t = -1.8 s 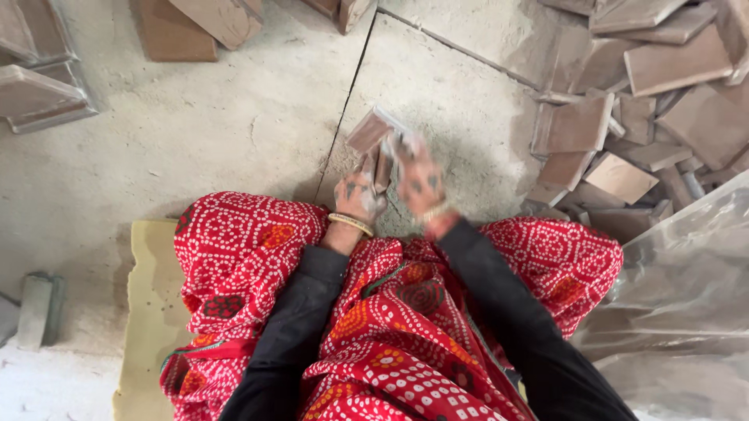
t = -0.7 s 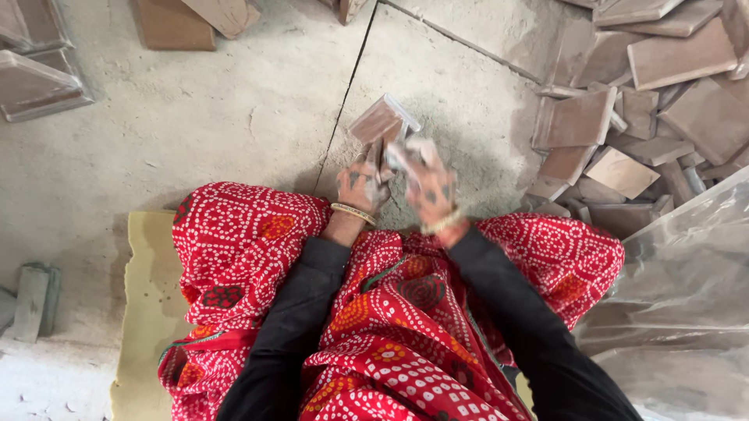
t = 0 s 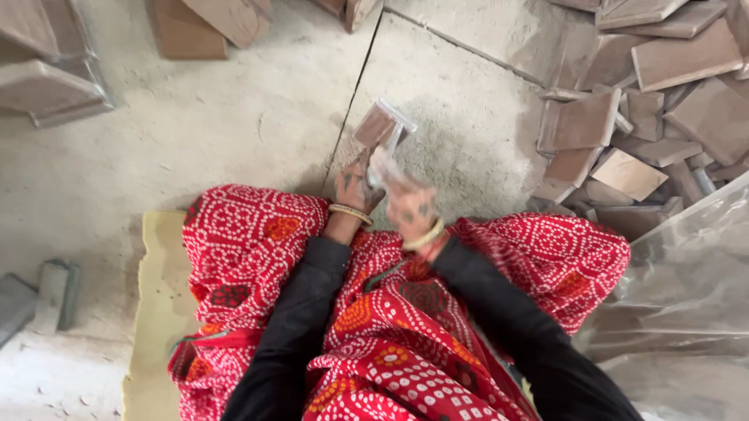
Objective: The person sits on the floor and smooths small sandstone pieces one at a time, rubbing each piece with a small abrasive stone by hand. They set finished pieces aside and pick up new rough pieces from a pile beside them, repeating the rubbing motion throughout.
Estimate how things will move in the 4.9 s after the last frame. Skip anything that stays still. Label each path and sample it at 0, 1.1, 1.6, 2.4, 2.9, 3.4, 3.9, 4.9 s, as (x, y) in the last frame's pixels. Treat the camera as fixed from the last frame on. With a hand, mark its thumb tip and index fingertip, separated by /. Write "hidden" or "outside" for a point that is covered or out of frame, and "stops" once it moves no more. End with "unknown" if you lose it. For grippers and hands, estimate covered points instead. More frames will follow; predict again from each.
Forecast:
T-shaped brown sandstone piece: (384, 131) (391, 134) (391, 135) (386, 132) (386, 131) (391, 142) (391, 139) (358, 155)
pale blue-grey abrasive pad: (380, 168) (407, 144) (409, 139) (384, 175) (383, 180) (414, 148) (425, 180) (384, 185)
left hand: (392, 183)/(379, 148) (398, 188)/(395, 147) (400, 187)/(393, 154) (394, 181)/(380, 150) (392, 173)/(382, 141) (389, 172)/(401, 149) (387, 160)/(398, 138) (354, 169)/(338, 151)
right hand: (405, 184)/(385, 153) (427, 153)/(406, 123) (419, 153)/(401, 120) (400, 178)/(380, 147) (398, 194)/(381, 165) (422, 171)/(421, 130) (422, 183)/(419, 174) (379, 176)/(381, 167)

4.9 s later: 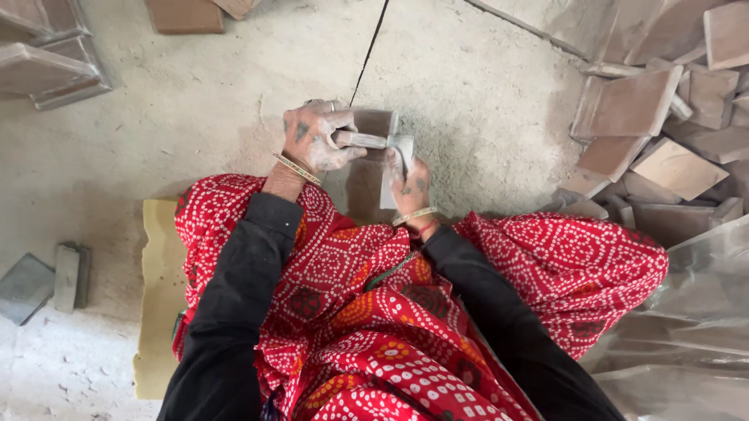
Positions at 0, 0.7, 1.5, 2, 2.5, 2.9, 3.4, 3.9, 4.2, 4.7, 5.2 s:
T-shaped brown sandstone piece: (367, 137) (373, 146) (379, 116) (381, 131) (381, 136) (381, 138) (381, 134) (377, 130) (378, 129) (377, 127) (371, 121)
pale blue-grey abrasive pad: (398, 166) (402, 147) (421, 174) (413, 158) (407, 158) (412, 117) (412, 145) (404, 148) (406, 96) (402, 174) (438, 165)
left hand: (363, 152)/(346, 132) (373, 156)/(360, 141) (366, 126)/(364, 122) (383, 133)/(360, 129) (378, 133)/(356, 133) (373, 127)/(350, 130) (371, 123)/(354, 125) (359, 110)/(346, 121) (350, 107)/(336, 117) (359, 115)/(345, 117) (350, 158)/(358, 140)
right hand: (393, 157)/(396, 147) (397, 145)/(399, 115) (419, 162)/(422, 173) (412, 147)/(413, 145) (411, 143)/(403, 130) (415, 108)/(423, 94) (415, 124)/(410, 114) (410, 134)/(411, 119) (410, 88)/(417, 72) (405, 163)/(402, 155) (448, 137)/(439, 160)

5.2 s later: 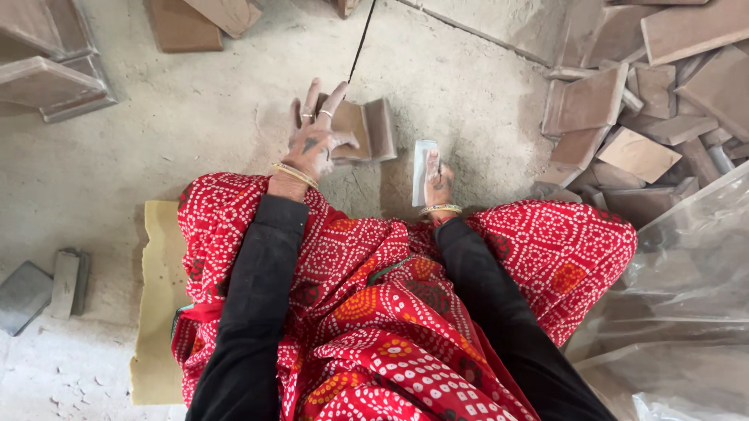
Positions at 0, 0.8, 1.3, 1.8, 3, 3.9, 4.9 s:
T-shaped brown sandstone piece: (359, 131) (355, 144) (392, 135) (378, 129) (379, 129) (381, 131) (373, 127)
pale blue-grey abrasive pad: (424, 171) (383, 127) (414, 195) (386, 105) (393, 152) (391, 150) (382, 100)
left hand: (341, 167)/(347, 149) (350, 128)/(316, 113) (403, 112)/(389, 107) (390, 107)/(377, 108) (392, 106)/(377, 108) (389, 103)/(376, 105) (383, 106)/(381, 101)
right hand: (432, 143)/(424, 167) (389, 118)/(388, 104) (411, 172)/(421, 167) (382, 119)/(399, 92) (389, 181)/(387, 149) (381, 211)/(388, 161) (371, 171)/(373, 119)

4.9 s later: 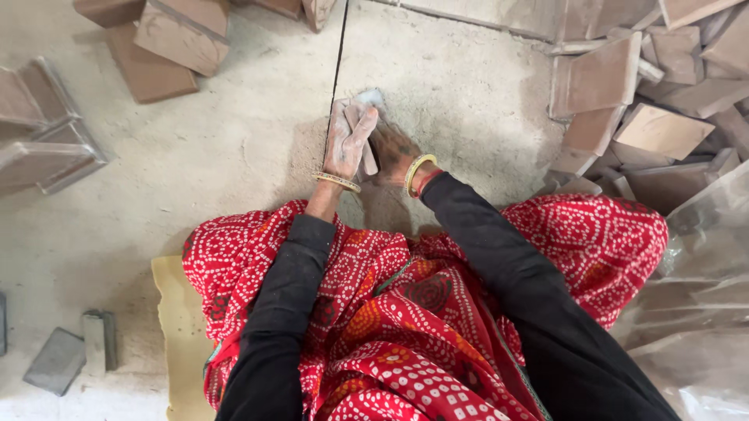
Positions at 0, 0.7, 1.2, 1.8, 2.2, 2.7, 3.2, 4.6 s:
T-shaped brown sandstone piece: (364, 138) (353, 138) (353, 138) (350, 140) (348, 132) (359, 128) stops
pale blue-grey abrasive pad: (372, 102) (381, 126) (366, 149) (355, 146) (342, 113) (351, 113) (337, 129) (354, 150)
left hand: (371, 115)/(369, 108) (346, 125)/(337, 104) (318, 116)/(314, 107) (322, 119)/(313, 121) (316, 110)/(316, 109) (314, 105)/(315, 92) (289, 104)/(325, 95) (310, 115)/(337, 106)
right hand: (372, 177)/(366, 122) (387, 176)/(373, 133) (387, 188)/(376, 146) (364, 173)/(350, 131) (336, 138)/(327, 95) (342, 135)/(341, 118) (330, 138)/(330, 106) (346, 189)/(351, 136)

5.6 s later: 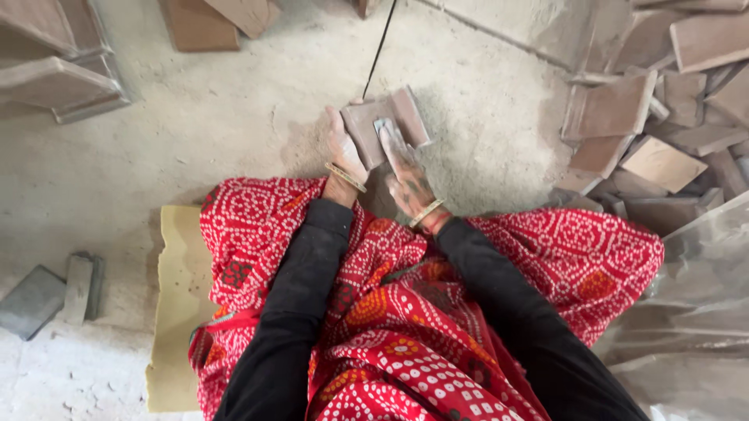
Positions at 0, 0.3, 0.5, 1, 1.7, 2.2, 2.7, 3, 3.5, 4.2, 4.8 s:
T-shaped brown sandstone piece: (383, 127) (388, 124) (387, 127) (389, 128) (392, 127) (402, 118) (412, 127) (414, 128) (415, 130) (395, 126) (395, 127)
pale blue-grey abrasive pad: (385, 130) (356, 107) (358, 112) (377, 111) (346, 118) (394, 101) (416, 108) (398, 124) (396, 129) (391, 112) (387, 116)
left hand: (324, 104)/(360, 99) (323, 117)/(345, 86) (343, 101)/(363, 83) (339, 101)/(370, 96) (333, 98)/(367, 90) (394, 127)/(393, 103) (406, 173)/(417, 141) (409, 168)/(417, 151) (404, 166)/(416, 140) (391, 167)/(385, 110) (386, 169)/(384, 119)
right hand: (386, 180)/(384, 133) (352, 143)/(347, 107) (355, 159)/(355, 121) (371, 147)/(374, 116) (357, 157)/(356, 119) (390, 137)/(391, 112) (418, 163)/(419, 104) (412, 169)/(408, 124) (406, 164)/(402, 130) (403, 138)/(398, 112) (405, 142)/(396, 111)

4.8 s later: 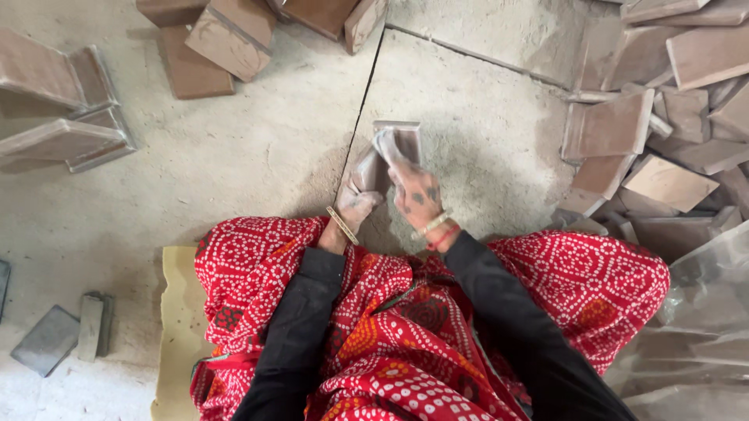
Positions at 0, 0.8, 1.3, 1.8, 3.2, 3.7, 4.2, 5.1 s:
T-shaped brown sandstone piece: (390, 154) (398, 154) (416, 160) (420, 156) (395, 172) (385, 176) stops
pale blue-grey abrasive pad: (383, 143) (393, 142) (385, 180) (413, 149) (423, 146) (425, 160) (421, 161) (405, 142)
left hand: (382, 197)/(379, 147) (386, 193)/(389, 146) (400, 189)/(404, 153) (400, 191)/(407, 168) (405, 185)/(391, 163) (394, 185)/(385, 162) (396, 185)/(400, 158) (399, 170)/(395, 148)
right hand: (402, 167)/(390, 138) (408, 183)/(393, 154) (425, 188)/(397, 169) (435, 183)/(417, 155) (440, 176)/(427, 144) (444, 185)/(432, 153) (439, 187)/(420, 153) (428, 163)/(407, 141)

